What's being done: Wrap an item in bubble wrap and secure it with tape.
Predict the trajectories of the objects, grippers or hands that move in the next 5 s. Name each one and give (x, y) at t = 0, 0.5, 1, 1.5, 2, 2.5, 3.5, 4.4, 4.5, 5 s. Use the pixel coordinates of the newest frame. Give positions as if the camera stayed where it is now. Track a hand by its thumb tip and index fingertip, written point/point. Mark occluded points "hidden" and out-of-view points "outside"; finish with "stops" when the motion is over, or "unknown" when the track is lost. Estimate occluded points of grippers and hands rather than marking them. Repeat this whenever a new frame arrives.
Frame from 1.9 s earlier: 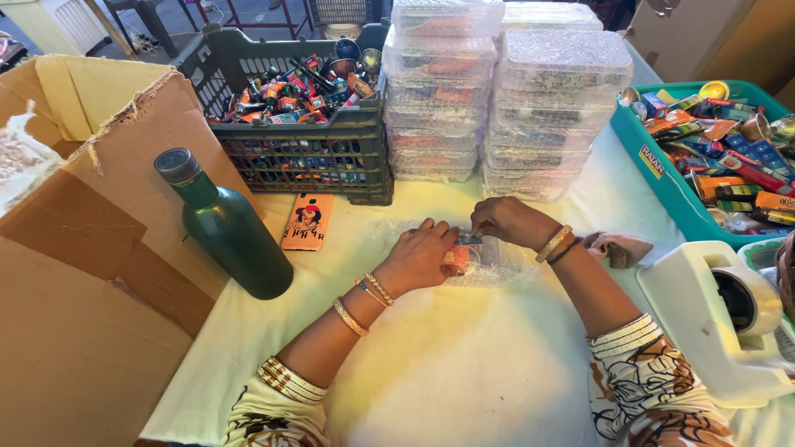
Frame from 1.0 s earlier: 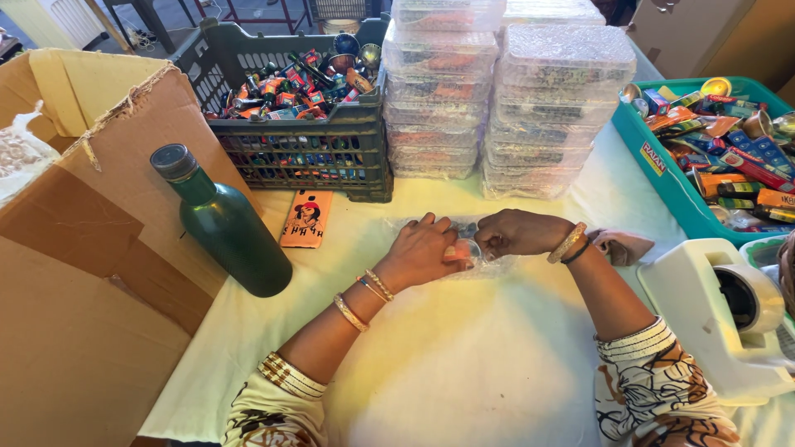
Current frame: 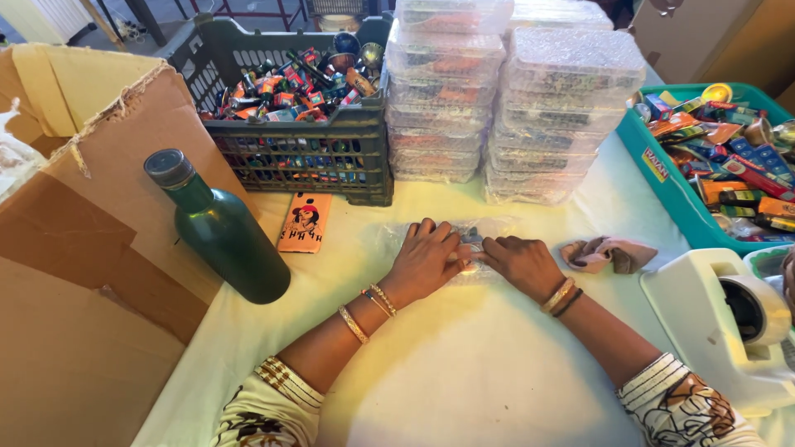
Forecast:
left hand: (465, 267)/(455, 249) (464, 264)/(453, 248) (462, 265)/(454, 246) (464, 265)/(454, 247) (464, 265)/(453, 246) (465, 265)/(454, 248) (468, 266)/(455, 248) (464, 265)/(492, 236) (468, 267)/(499, 240) (470, 272)/(499, 249)
right hand: (480, 258)/(494, 249) (494, 231)/(504, 237) (496, 231)/(513, 231) (514, 260)/(507, 234) (512, 255)/(528, 247) (507, 243)/(515, 228) (498, 251)/(494, 239) (500, 252)/(498, 234) (499, 251)/(503, 230) (521, 223)/(521, 216)

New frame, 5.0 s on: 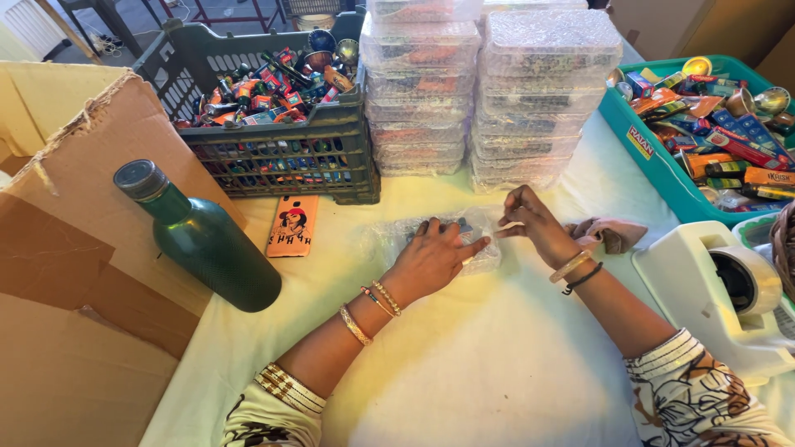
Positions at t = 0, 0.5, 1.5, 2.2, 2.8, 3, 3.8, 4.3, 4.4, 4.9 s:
right hand: (510, 213)/(510, 206) (494, 213)/(490, 210) (484, 213)/(490, 201) (487, 248)/(476, 209) (481, 267)/(466, 215) (480, 268)/(464, 218) (479, 266)/(471, 221) (481, 265)/(475, 218) (481, 258)/(475, 213) (482, 251)/(473, 218)

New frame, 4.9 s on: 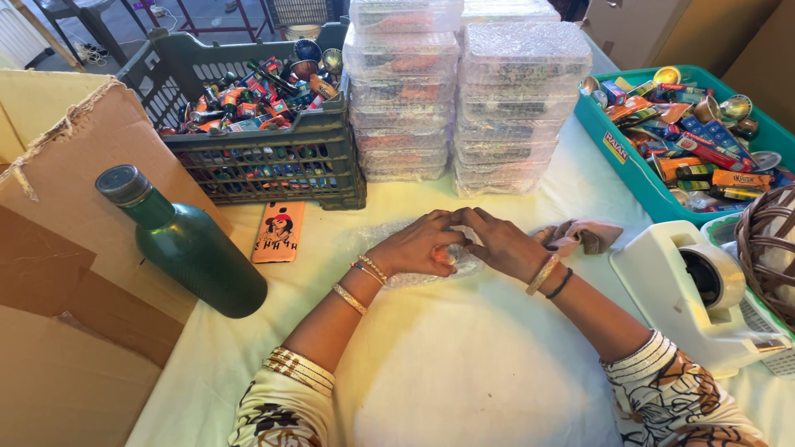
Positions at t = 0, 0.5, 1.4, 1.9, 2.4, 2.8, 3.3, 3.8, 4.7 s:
strip of clear tape: hidden hidden (761, 297) (747, 315) (751, 334) (763, 346) (740, 361) (605, 301) (474, 238)
right hand: (465, 251)/(456, 220) (591, 267)/(598, 242) (777, 302)/(783, 319) (763, 314)/(758, 318) (791, 338)/(774, 346) outside/(788, 358) (761, 373)/(750, 377) (607, 300)/(606, 300) (472, 246)/(483, 231)

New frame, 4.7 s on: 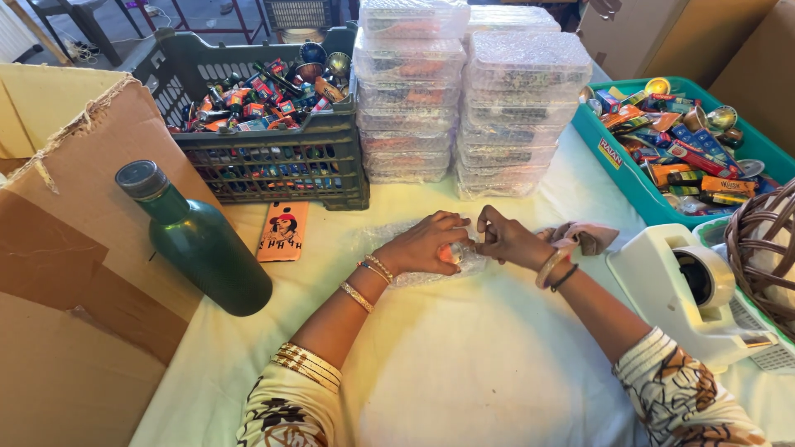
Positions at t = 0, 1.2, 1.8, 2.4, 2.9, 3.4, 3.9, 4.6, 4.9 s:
strip of clear tape: (476, 241) (470, 236) (463, 220) hidden hidden hidden hidden hidden hidden
left hand: (455, 274)/(467, 245) (453, 272)/(463, 246) (457, 267)/(468, 242) (458, 261)/(471, 239) (461, 262)/(473, 230) (463, 254)/(472, 216) (463, 257)/(472, 224) (465, 255)/(466, 228) (465, 255)/(463, 232)
right hand: (473, 248)/(485, 233) (477, 248)/(476, 239) (469, 228)/(465, 212) (470, 226)/(464, 215) (472, 232)/(465, 216) (469, 230)/(467, 218) (468, 230)/(466, 210) (480, 220)/(476, 202) (470, 229)/(465, 211)

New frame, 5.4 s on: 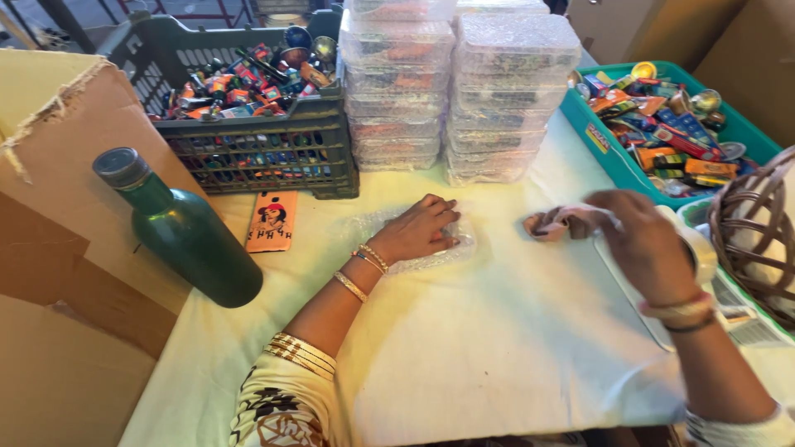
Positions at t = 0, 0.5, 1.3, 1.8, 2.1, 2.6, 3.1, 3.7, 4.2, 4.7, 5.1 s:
strip of clear tape: hidden hidden hidden hidden hidden hidden hidden hidden (719, 290) (730, 295) (733, 330)
right hand: (598, 218)/(591, 204) (738, 294)/(748, 301) (466, 203)/(460, 194) (466, 189)/(463, 177) (467, 202)/(464, 196) (464, 208)/(460, 189) (469, 208)/(469, 187) (682, 243)/(683, 231) (728, 294)/(732, 298) (758, 297)/(759, 302) (750, 334)/(748, 343)

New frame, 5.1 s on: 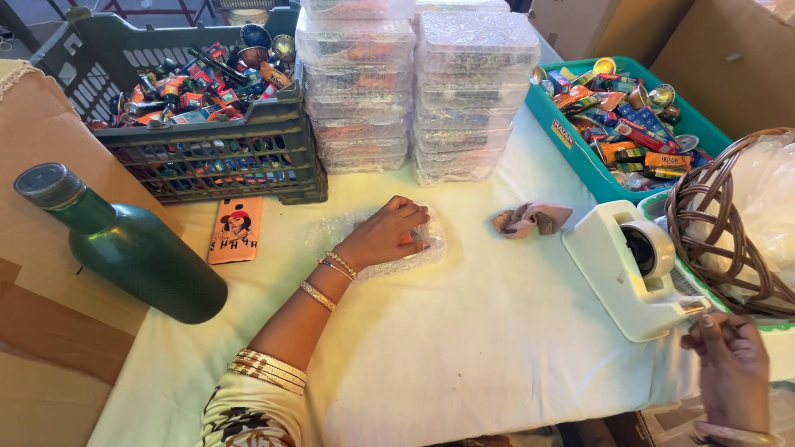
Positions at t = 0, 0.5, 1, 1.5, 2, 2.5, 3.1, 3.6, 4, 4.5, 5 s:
strip of clear tape: (696, 318) (608, 307) (436, 203) (430, 204) (430, 201) (430, 202) (437, 196) (408, 246) (408, 248) (413, 254) (414, 249)
left hand: (425, 249)/(427, 221) (427, 249)/(428, 220) (430, 249)/(430, 223) (432, 248)/(431, 221) (433, 246)/(432, 220) (430, 245)/(430, 220) (428, 244)/(431, 217) (405, 237)/(418, 224) (397, 239)/(419, 219) (412, 267)/(421, 215) (411, 262)/(412, 193)
right hand: (711, 321)/(709, 330) (614, 303)/(615, 299) (437, 203)/(440, 202) (430, 204)/(428, 205) (428, 209)/(423, 203) (429, 206)/(428, 201) (434, 195)/(438, 190) (419, 266)/(418, 254) (419, 258)/(418, 247) (426, 258)/(419, 247) (419, 258)/(417, 233)

